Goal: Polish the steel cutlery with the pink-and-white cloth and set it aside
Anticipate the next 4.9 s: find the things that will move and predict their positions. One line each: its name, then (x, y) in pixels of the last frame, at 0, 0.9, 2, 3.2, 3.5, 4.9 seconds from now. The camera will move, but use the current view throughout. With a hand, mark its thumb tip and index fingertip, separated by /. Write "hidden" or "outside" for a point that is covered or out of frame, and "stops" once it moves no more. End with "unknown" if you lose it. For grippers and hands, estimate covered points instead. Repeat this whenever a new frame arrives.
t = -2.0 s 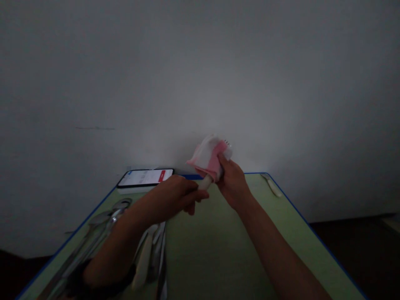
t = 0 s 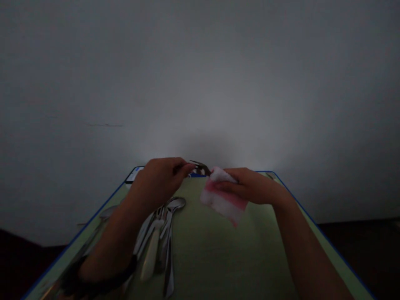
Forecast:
pink-and-white striped cloth: (224, 198) (221, 210) (227, 207) (215, 221) (214, 215) (222, 218)
steel fork with cream handle: (209, 172) hidden (210, 177) (193, 190) (195, 189) (200, 187)
left hand: (194, 168)/(190, 172) (211, 185)/(198, 202) (211, 168)/(208, 182) (181, 149)/(175, 171) (183, 150)/(177, 169) (165, 149)/(166, 165)
right hand: (217, 189)/(214, 189) (211, 197)/(209, 200) (215, 197)/(215, 197) (203, 207)/(211, 212) (205, 204)/(208, 208) (209, 204)/(211, 206)

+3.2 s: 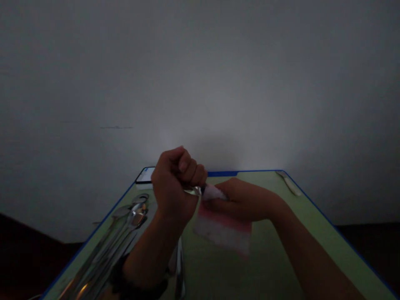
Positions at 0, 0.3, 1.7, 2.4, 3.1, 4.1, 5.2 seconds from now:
pink-and-white striped cloth: (223, 223) (222, 217) (230, 220) (231, 200) (232, 203) (226, 189) (232, 208)
steel fork with cream handle: (199, 191) (201, 189) (206, 188) (209, 173) hidden (217, 174) hidden
left hand: (185, 149)/(180, 172) (188, 150)/(182, 170) (170, 149)/(171, 165) (196, 158)/(198, 156) (225, 180)/(218, 199) (214, 175)/(212, 186) (215, 181)/(205, 197)
right hand: (210, 208)/(219, 213) (212, 205)/(215, 209) (216, 205)/(218, 208) (221, 192)/(221, 192) (222, 186)/(223, 191) (221, 183)/(225, 182) (219, 190)/(219, 197)

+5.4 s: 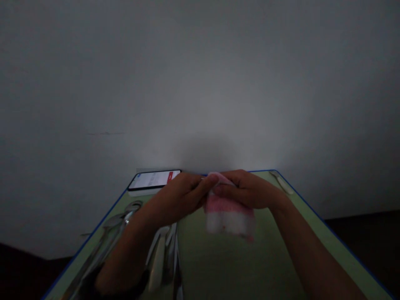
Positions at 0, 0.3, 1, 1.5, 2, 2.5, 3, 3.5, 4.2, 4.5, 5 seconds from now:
pink-and-white striped cloth: (228, 208) (229, 208) (217, 210) (237, 210) (253, 216) (229, 214) (220, 209) (225, 207) (227, 200) (228, 207) (223, 203)
steel fork with cream handle: hidden (206, 185) (201, 170) (207, 177) (215, 187) hidden hidden hidden (207, 179) (206, 190) (208, 191)
left hand: (214, 181)/(202, 204) (205, 172)/(190, 198) (212, 166)/(209, 176) (201, 160)/(197, 168) (207, 186)/(212, 184) (216, 189)/(213, 202) (213, 182)/(213, 206) (208, 192)/(213, 194) (205, 185)/(207, 187) (198, 192)/(199, 200) (207, 196)/(212, 202)
right hand: (215, 192)/(208, 195) (216, 192)/(213, 196) (206, 187)/(210, 196) (218, 193)/(226, 203) (226, 205)/(228, 208) (215, 194)/(222, 202) (205, 189)/(215, 193) (212, 188)/(213, 195) (214, 191)/(219, 190) (215, 194)/(215, 196) (212, 189)/(219, 194)

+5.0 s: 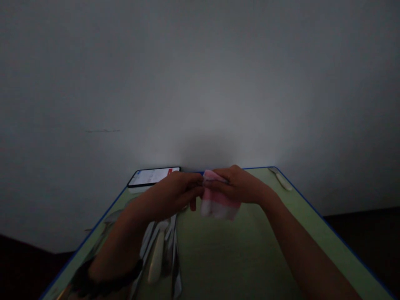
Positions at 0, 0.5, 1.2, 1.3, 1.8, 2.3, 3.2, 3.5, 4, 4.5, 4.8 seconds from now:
pink-and-white striped cloth: (219, 199) (230, 204) (229, 211) (225, 212) (230, 211) (237, 207) (218, 216) (222, 209) (230, 207) (228, 210) (226, 207)
steel fork with cream handle: (205, 187) (207, 189) (207, 191) (205, 190) (208, 190) (210, 194) hidden hidden (206, 190) hidden hidden
left hand: (204, 192)/(209, 197) (192, 189)/(194, 198) (207, 194)/(204, 204) (208, 197)/(204, 205) (211, 194)/(208, 202) (204, 201)/(197, 212) (213, 188)/(205, 206) (212, 189)/(199, 208) (206, 187)/(202, 199) (212, 192)/(208, 198) (212, 191)/(209, 195)
right hand: (208, 185)/(215, 190) (218, 193)/(225, 196) (210, 202)/(216, 205) (210, 199)/(219, 206) (217, 200)/(220, 204) (222, 198)/(228, 198) (204, 205)/(215, 204) (210, 201)/(205, 202) (217, 199)/(225, 198) (210, 203)/(219, 200) (213, 198)/(217, 199)

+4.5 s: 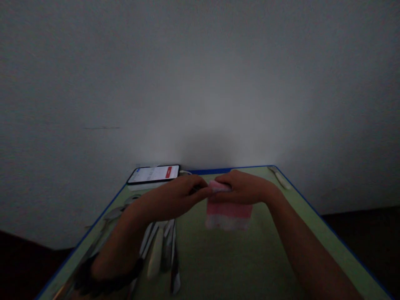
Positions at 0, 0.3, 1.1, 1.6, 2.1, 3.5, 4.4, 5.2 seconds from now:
pink-and-white striped cloth: (228, 208) (227, 206) (227, 205) (231, 210) (224, 213) (222, 218) (235, 237) (230, 235)
steel fork with cream handle: hidden hidden hidden (207, 190) (204, 187) (250, 181) (275, 176) (279, 179)
left hand: (213, 191)/(209, 196) (212, 190)/(209, 194) (216, 192)/(209, 211) (201, 186)/(194, 201) (208, 179)/(197, 198) (221, 181)/(213, 171) (251, 223)/(245, 204) (235, 209)/(232, 198)
right hand: (210, 202)/(219, 198) (213, 196)/(217, 197) (213, 189)/(216, 194) (215, 194)/(221, 200) (208, 196)/(207, 200) (254, 187)/(245, 179) (277, 184)/(274, 176) (258, 194)/(254, 183)

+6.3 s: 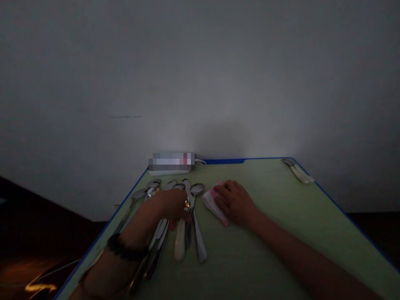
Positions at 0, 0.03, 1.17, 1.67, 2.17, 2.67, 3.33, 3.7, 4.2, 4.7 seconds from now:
pink-and-white striped cloth: (216, 203) (216, 203) (233, 189) (244, 180) (237, 188) (239, 177) (236, 183) (238, 178) (233, 185) (241, 176)
steel fork with cream handle: (182, 223) (181, 224) (221, 204) (217, 203) (217, 202) (219, 199) (223, 194) (224, 192) (231, 195) (238, 193)
left hand: (188, 220)/(180, 222) (188, 220)/(180, 222) (224, 189)/(227, 202) (222, 202)/(223, 192) (224, 196)/(226, 191) (226, 197)/(231, 197) (228, 196)/(224, 181) (230, 200)/(230, 183) (235, 207)/(245, 197) (240, 210)/(241, 214)
right hand: (218, 199)/(215, 190) (218, 199)/(215, 190) (236, 195)/(234, 186) (254, 174)/(252, 177) (245, 181)/(242, 179) (247, 175)/(243, 173) (248, 177)/(242, 174) (262, 167)/(247, 170) (244, 186)/(238, 186) (247, 175)/(245, 173)

